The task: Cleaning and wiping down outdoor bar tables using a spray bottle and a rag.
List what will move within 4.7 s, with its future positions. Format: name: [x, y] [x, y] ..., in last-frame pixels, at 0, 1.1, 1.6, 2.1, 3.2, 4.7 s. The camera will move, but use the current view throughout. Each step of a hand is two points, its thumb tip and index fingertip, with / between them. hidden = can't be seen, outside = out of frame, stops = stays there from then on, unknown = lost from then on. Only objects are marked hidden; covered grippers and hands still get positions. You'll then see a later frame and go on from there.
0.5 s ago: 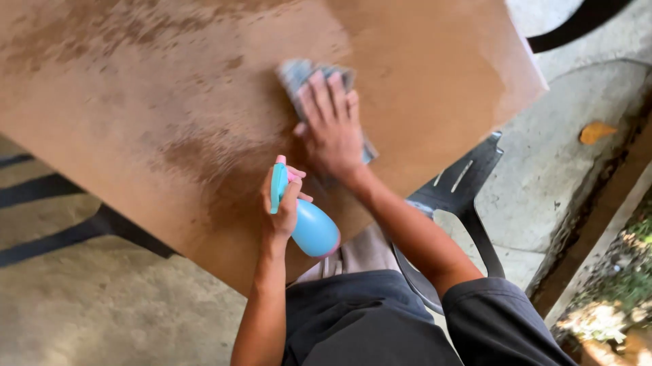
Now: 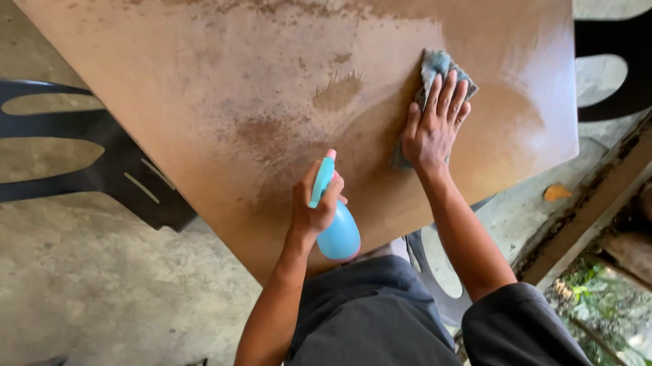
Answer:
blue spray bottle with pink nozzle: [335, 221] [280, 246] [206, 277] [215, 258] [94, 147] outside
gray cleaning rag: [433, 107] [304, 145] [248, 224] [227, 196] [250, 90] [131, 2]
left hand: [338, 177]/[336, 154] [252, 216]/[256, 217] [188, 240]/[189, 231] [197, 216]/[193, 201] [113, 87]/[126, 89] outside
right hand: [413, 110]/[437, 80] [288, 160]/[275, 128] [235, 239]/[209, 221] [217, 216]/[203, 189] [238, 81]/[263, 59] [115, 10]/outside

